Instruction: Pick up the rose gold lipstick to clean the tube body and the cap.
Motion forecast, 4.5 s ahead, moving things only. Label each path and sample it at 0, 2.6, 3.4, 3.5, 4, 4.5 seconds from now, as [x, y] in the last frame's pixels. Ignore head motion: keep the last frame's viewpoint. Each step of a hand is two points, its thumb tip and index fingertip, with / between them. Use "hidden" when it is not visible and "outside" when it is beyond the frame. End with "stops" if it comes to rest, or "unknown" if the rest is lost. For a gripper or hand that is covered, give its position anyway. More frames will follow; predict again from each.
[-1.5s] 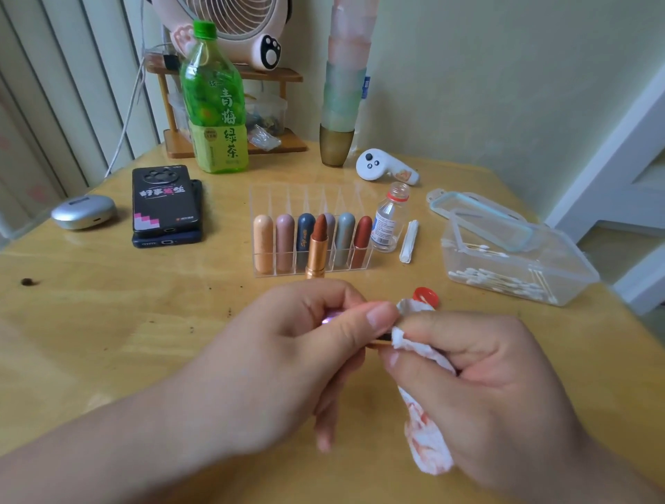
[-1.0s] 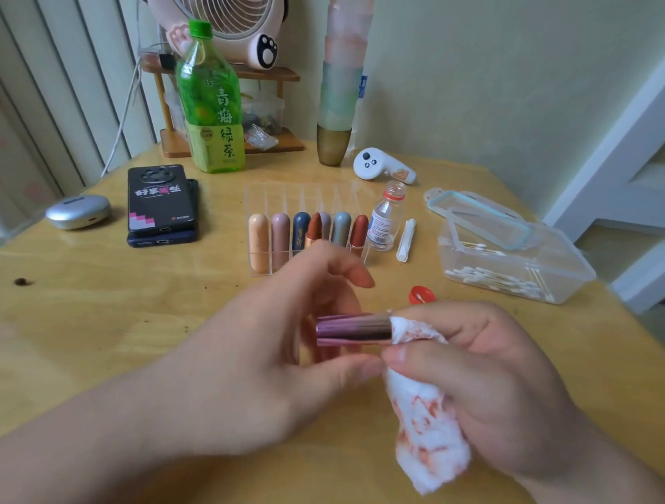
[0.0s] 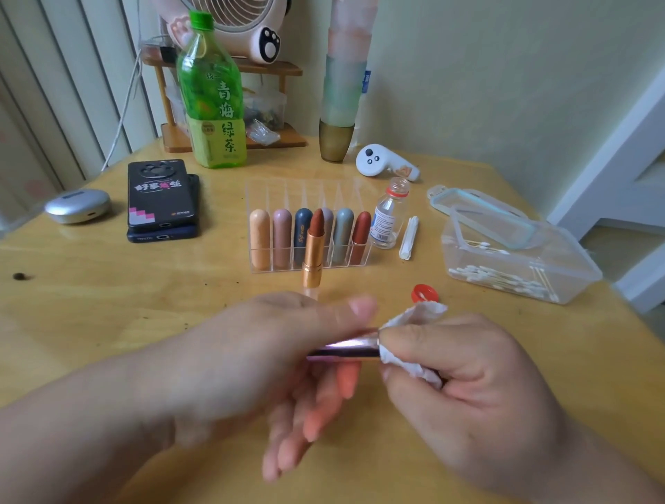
purple and rose gold lipstick cap: [347, 348] [369, 327] [344, 306] [350, 309] [350, 302] [355, 315]
stained white wipe: [412, 343] [458, 373] [388, 402] stops
cotton swab: hidden hidden [431, 302] [431, 302] [428, 297] [437, 285]
left hand: [385, 308]/[350, 394] [384, 367]/[397, 334] [366, 325]/[362, 314] [363, 335]/[365, 322] [356, 327]/[367, 312] [377, 322]/[368, 324]
right hand: [397, 357]/[426, 379] [431, 280]/[385, 266] [398, 336]/[442, 342] [454, 301]/[473, 290] [432, 309]/[420, 302] [435, 284]/[427, 276]

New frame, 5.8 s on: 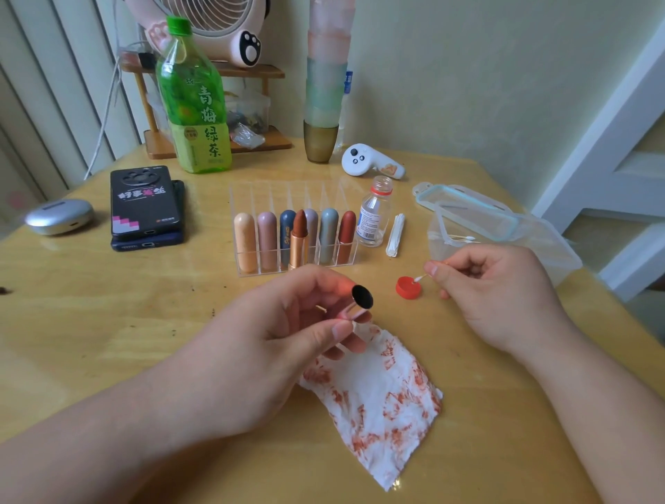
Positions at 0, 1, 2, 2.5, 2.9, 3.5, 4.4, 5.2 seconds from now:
purple and rose gold lipstick cap: [351, 306] [338, 301] [344, 310] [344, 318] [350, 319] [341, 315] [348, 323] [335, 317]
cotton swab: [425, 275] [387, 299] [373, 326] [379, 330] [381, 315] [377, 314] [381, 332] [374, 324]
left hand: [345, 326]/[363, 307] [342, 311]/[365, 291] [335, 321]/[366, 306] [336, 330]/[360, 325] [343, 327]/[364, 331] [347, 327]/[364, 330] [355, 336]/[370, 337] [344, 327]/[357, 329]
right hand: [428, 262]/[440, 285] [401, 303]/[397, 303] [393, 337]/[395, 336] [394, 341]/[400, 342] [396, 325]/[400, 325] [388, 324]/[393, 324] [389, 348]/[395, 344] [382, 330]/[395, 327]

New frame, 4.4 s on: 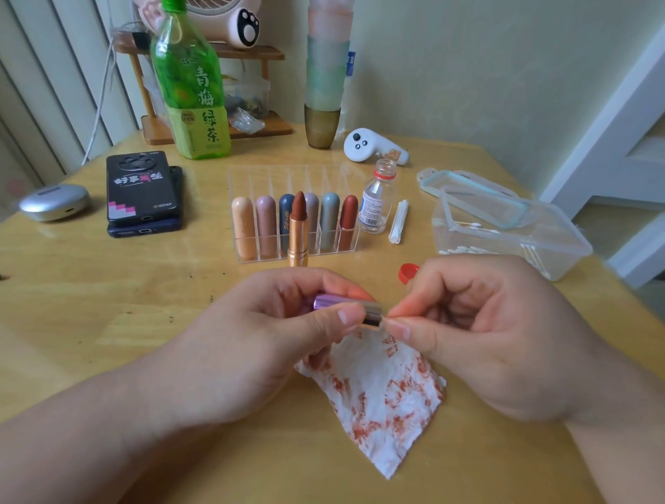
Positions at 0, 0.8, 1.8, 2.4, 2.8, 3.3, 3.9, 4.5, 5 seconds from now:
purple and rose gold lipstick cap: [348, 306] [334, 299] [241, 274] [253, 272] stops
open rose gold lipstick: [298, 236] [298, 236] [298, 236] [298, 236] [298, 236] [328, 222] [363, 282] [368, 295] [360, 292]
cotton swab: [383, 317] [376, 309] [388, 256] [373, 268] [371, 267] [379, 273] [379, 286] [376, 292] [377, 292]
left hand: [357, 321]/[372, 322] [345, 311]/[359, 314] [264, 286]/[250, 290] [303, 289]/[260, 268] [325, 272]/[295, 254] [360, 309]/[320, 297] [377, 342]/[359, 337] [401, 340]/[391, 369] [400, 342]/[413, 347]
right hand: [391, 333]/[399, 329] [384, 316]/[399, 313] [411, 277]/[414, 288] [383, 289]/[395, 300] [392, 288]/[395, 297] [423, 306]/[406, 300] [400, 296]/[398, 303] [400, 301]/[406, 314] [397, 304]/[400, 306]

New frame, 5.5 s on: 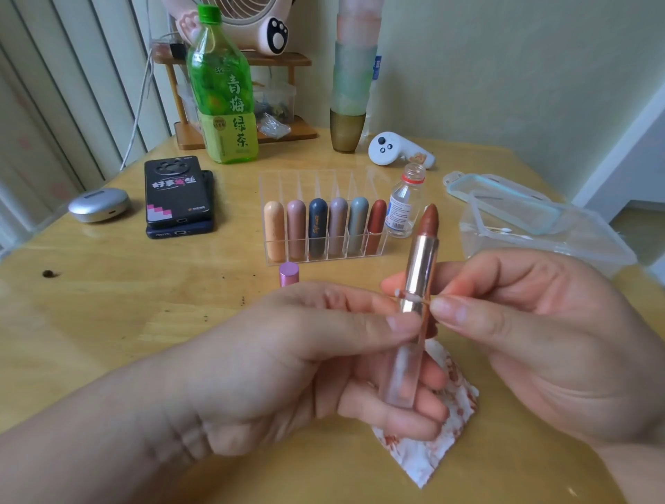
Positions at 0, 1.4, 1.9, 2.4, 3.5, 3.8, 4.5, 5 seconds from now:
open rose gold lipstick: [415, 303] [406, 302] [414, 296] [422, 289] [408, 289] [409, 294] [411, 293] [365, 245]
cotton swab: [419, 299] [419, 299] [416, 292] [429, 286] [415, 297] [412, 301] [415, 298] [456, 279]
left hand: [431, 336]/[434, 371] [440, 378]/[418, 361] unknown
right hand: [445, 309]/[445, 314] [452, 312]/[447, 313] [443, 319]/[442, 315] [448, 306]/[442, 303] [437, 323]/[432, 324] [439, 328]/[431, 329] [436, 326]/[431, 322] [464, 282]/[466, 289]

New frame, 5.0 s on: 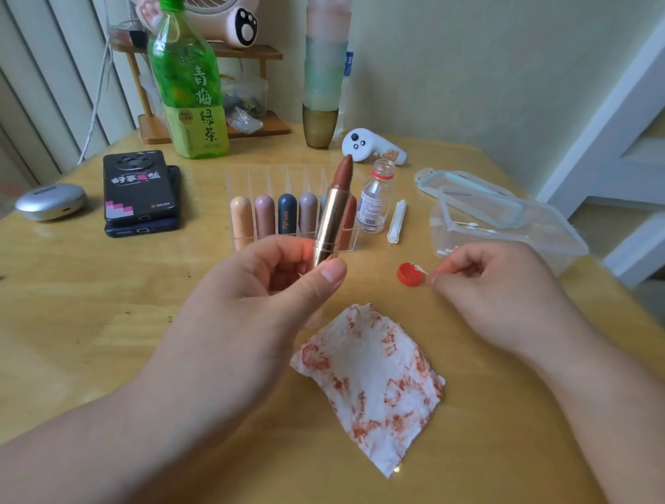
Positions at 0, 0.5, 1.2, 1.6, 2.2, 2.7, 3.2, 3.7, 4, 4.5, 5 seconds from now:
stained white wipe: [372, 381] [372, 381] [395, 353] [406, 324] [391, 288] [410, 312] [405, 316] [401, 319] [401, 316] [407, 311] [404, 319]
open rose gold lipstick: [327, 239] [331, 247] [361, 290] [341, 262] [366, 255] [403, 287] [414, 286] [414, 293] stops
left hand: [356, 259]/[340, 279] [355, 278]/[343, 277] [372, 330]/[361, 326] [372, 298]/[346, 296] [384, 321]/[367, 306] [398, 327]/[386, 345] [398, 339]/[384, 349] [385, 308]/[377, 369] [388, 357]/[369, 316] [391, 341]/[389, 324] [399, 336]/[395, 330]
right hand: [431, 275]/[433, 282] [415, 271]/[428, 273] [389, 322]/[364, 285] [395, 295]/[372, 286] [415, 274]/[362, 285] [419, 331]/[411, 316] [415, 323]/[424, 327] [400, 328]/[413, 312] [415, 333]/[409, 309] [420, 358]/[409, 297] [416, 345]/[416, 306]

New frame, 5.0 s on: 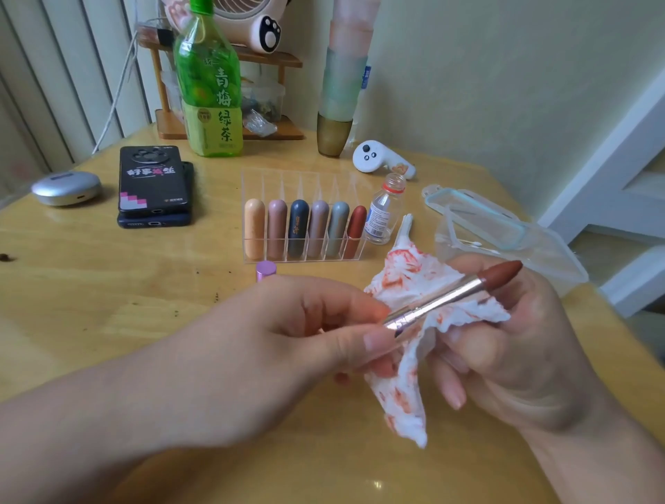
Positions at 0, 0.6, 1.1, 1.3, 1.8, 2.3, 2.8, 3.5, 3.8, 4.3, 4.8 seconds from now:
stained white wipe: [418, 333] [417, 331] [422, 328] [414, 327] [401, 307] [395, 286] [398, 296] [401, 294] [405, 291] [401, 292] [407, 307]
open rose gold lipstick: [426, 307] [411, 311] [410, 310] [405, 312] [383, 299] [310, 191] [320, 242] [329, 253] [320, 239] [320, 253] [321, 253]
left hand: [408, 349]/[402, 342] [403, 358]/[376, 320] [423, 354]/[388, 326] [406, 358]/[377, 320] [398, 347]/[339, 329] [346, 240]/[321, 244] [329, 266]/[322, 263] [338, 280]/[331, 265] [330, 267]/[328, 257] [332, 280]/[319, 265] [303, 288]/[278, 290]
right hand: [423, 358]/[425, 320] [427, 347]/[429, 308] [443, 330]/[437, 306] [438, 333]/[435, 311] [428, 300]/[391, 285] [409, 292]/[386, 256] [407, 294]/[387, 274] [409, 292]/[387, 269] [412, 291]/[391, 267] [414, 289]/[392, 264] [410, 282]/[398, 274]

